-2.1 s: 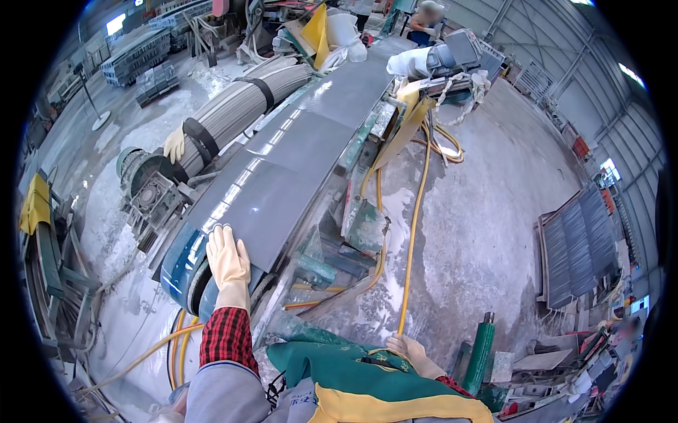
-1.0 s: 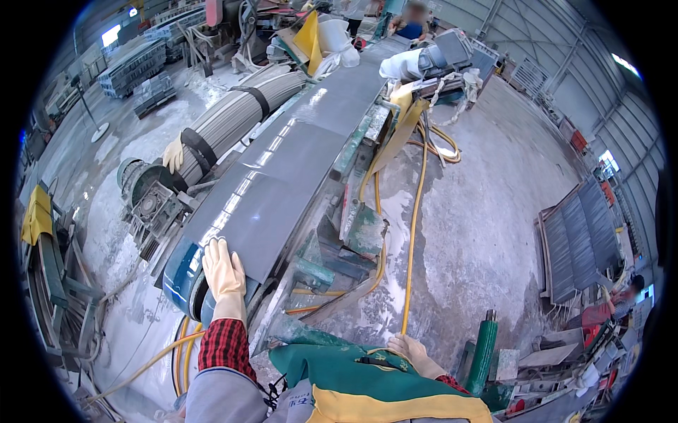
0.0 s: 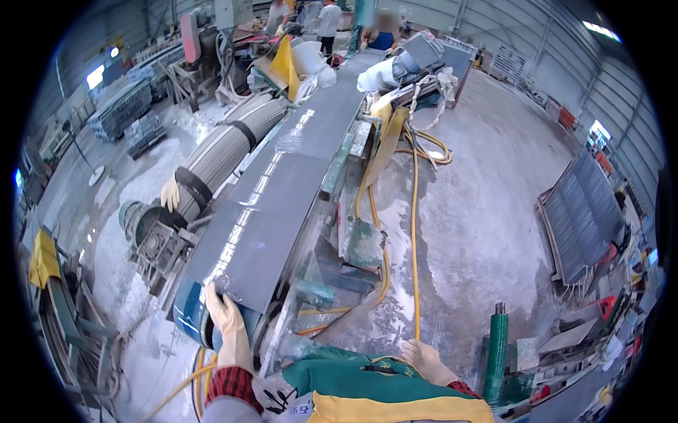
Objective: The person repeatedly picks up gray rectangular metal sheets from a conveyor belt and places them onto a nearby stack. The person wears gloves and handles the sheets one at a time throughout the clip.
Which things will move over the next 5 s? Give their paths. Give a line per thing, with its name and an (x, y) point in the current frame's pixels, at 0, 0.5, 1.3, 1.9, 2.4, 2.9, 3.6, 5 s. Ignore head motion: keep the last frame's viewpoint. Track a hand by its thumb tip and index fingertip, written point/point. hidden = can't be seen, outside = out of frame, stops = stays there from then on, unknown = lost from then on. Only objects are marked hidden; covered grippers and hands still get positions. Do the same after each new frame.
gray rectangular sheet: (239, 253) (249, 251) (249, 243) (263, 262) outside outside outside outside
left hand: (222, 296)/(213, 283) (212, 294)/(221, 291) (211, 250)/(220, 243) (203, 277)/(227, 264) (458, 378)/(466, 371) outside/(499, 416) (493, 422)/(489, 422) (398, 303)/(402, 304)
right hand: (417, 342)/(409, 342) (428, 345)/(420, 343) (430, 354)/(423, 352) (421, 339)/(407, 328) outside/(482, 410) outside outside (482, 390)/(474, 383)

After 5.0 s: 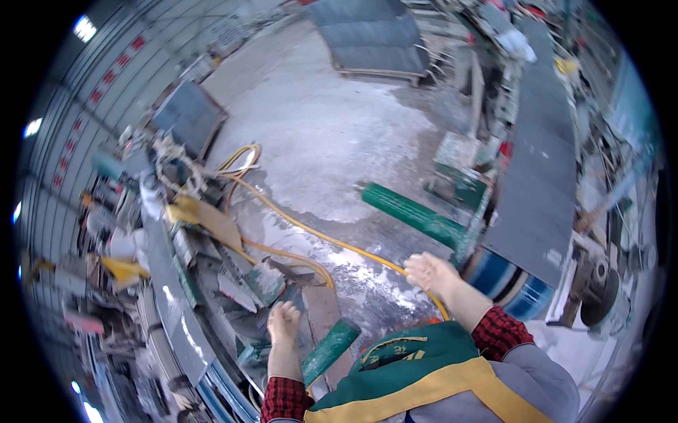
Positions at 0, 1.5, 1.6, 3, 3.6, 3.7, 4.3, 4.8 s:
gray rectangular sheet: (191, 347) (191, 347) (191, 347) (186, 358) (187, 360) stops
left hand: (278, 306)/(281, 303) (224, 376)/(212, 376) (225, 376)/(212, 376) (229, 382)/(217, 381) (230, 384)/(218, 384) (230, 385)/(218, 384) (232, 387)/(220, 386) (233, 389)/(220, 388)
right hand: (426, 253)/(413, 258) (351, 287)/(353, 291) (352, 291)/(353, 295) stops

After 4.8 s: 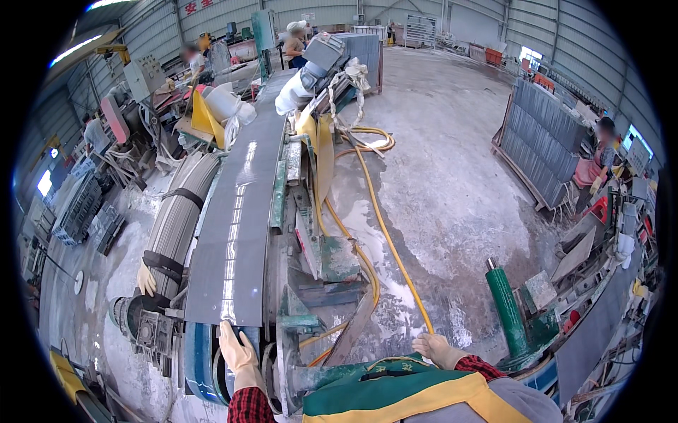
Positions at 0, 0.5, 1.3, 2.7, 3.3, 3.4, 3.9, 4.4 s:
gray rectangular sheet: (227, 280) (227, 283) (228, 287) (216, 280) (234, 304) (285, 309) (567, 375) (579, 407)
left hand: (239, 334)/(224, 322) (240, 338)/(225, 326) (239, 344)/(225, 332) (192, 301)/(206, 295) (207, 337)/(216, 313) (240, 346)/(253, 319) (494, 351)/(492, 347) (530, 378)/(528, 374)
right hand: (423, 335)/(417, 337) (422, 336)/(417, 338) (439, 331)/(433, 332) (457, 347)/(451, 348) (441, 334)/(428, 326) (442, 335)/(419, 319) (523, 406)/(517, 397) outside

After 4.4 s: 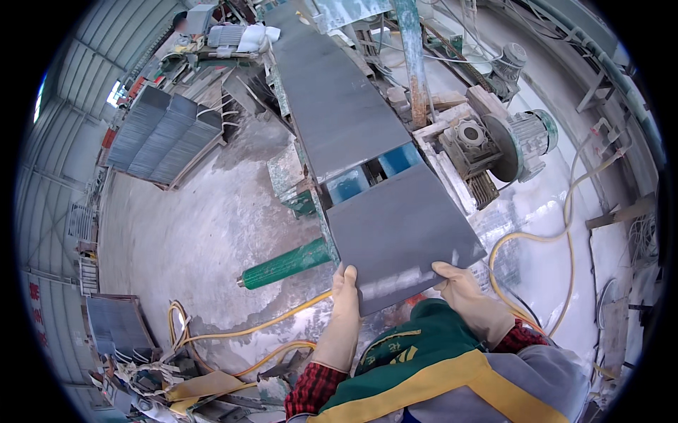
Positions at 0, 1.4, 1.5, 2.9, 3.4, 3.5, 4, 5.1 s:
gray rectangular sheet: (403, 235) (363, 198) (364, 200) (238, 421) stops
left hand: (353, 268)/(352, 258) (313, 283)/(315, 278) (310, 292)/(312, 287) outside outside outside outside outside
right hand: (440, 266)/(432, 262) (421, 245)/(421, 235) (423, 240)/(421, 235) (304, 345)/(310, 348) (304, 325)/(311, 328) (300, 334)/(307, 337) (303, 345)/(310, 345) (311, 344)/(317, 346)

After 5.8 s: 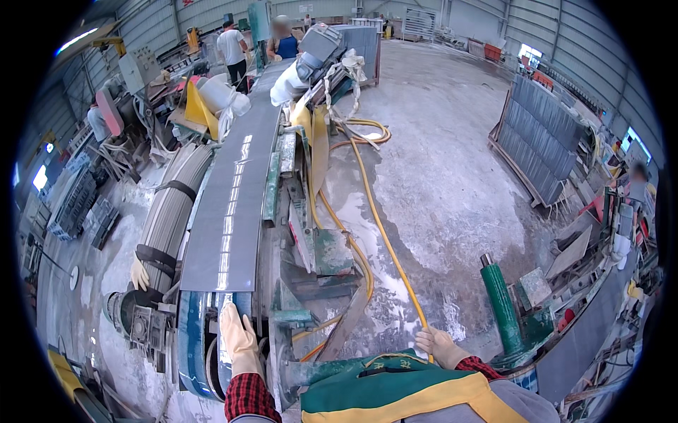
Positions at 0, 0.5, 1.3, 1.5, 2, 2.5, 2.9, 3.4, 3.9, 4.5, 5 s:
gray rectangular sheet: (220, 253) (220, 253) (219, 252) (217, 255) (219, 259) (219, 261) (220, 264) (220, 267) (220, 269) stops
left hand: (243, 317)/(230, 305) (243, 322)/(229, 307) (237, 301)/(225, 290) (236, 302)/(224, 291) (236, 305)/(224, 294) (236, 308)/(225, 297) (235, 310)/(224, 300) (235, 314)/(223, 303) (235, 317)/(223, 307) (235, 321)/(224, 311) (196, 325)/(203, 319)
right hand: (431, 327)/(423, 331) (429, 328)/(422, 331) (431, 329)/(422, 332) (422, 325)/(415, 329) (424, 327)/(417, 331) (423, 325)/(416, 328) (424, 325)/(416, 328) (421, 327)/(413, 331) (419, 328)/(412, 331) (421, 330)/(414, 333) (448, 340)/(442, 341)

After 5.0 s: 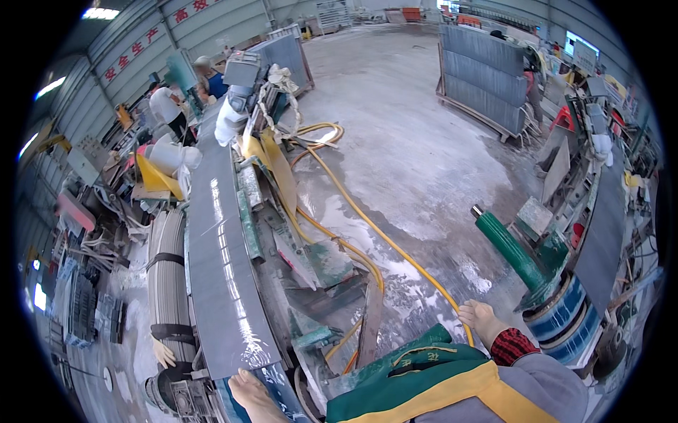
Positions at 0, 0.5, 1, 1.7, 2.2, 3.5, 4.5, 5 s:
gray rectangular sheet: (233, 326) (236, 334) (225, 327) (217, 343) (396, 293) (571, 318) (562, 315) (574, 308)
left hand: (232, 380)/(236, 372) (243, 385)/(244, 369) (206, 387)/(203, 369) (196, 375)/(196, 360) (346, 327)/(362, 297) (554, 287)/(551, 289) (497, 285)/(490, 285) (356, 316)/(352, 310)
right hand: (470, 301)/(465, 304) (485, 321)/(477, 324) (479, 308)/(473, 311) (471, 312)/(462, 311) (499, 290)/(462, 277) (567, 351)/(563, 346) (539, 355)/(545, 352) (567, 346)/(554, 344)

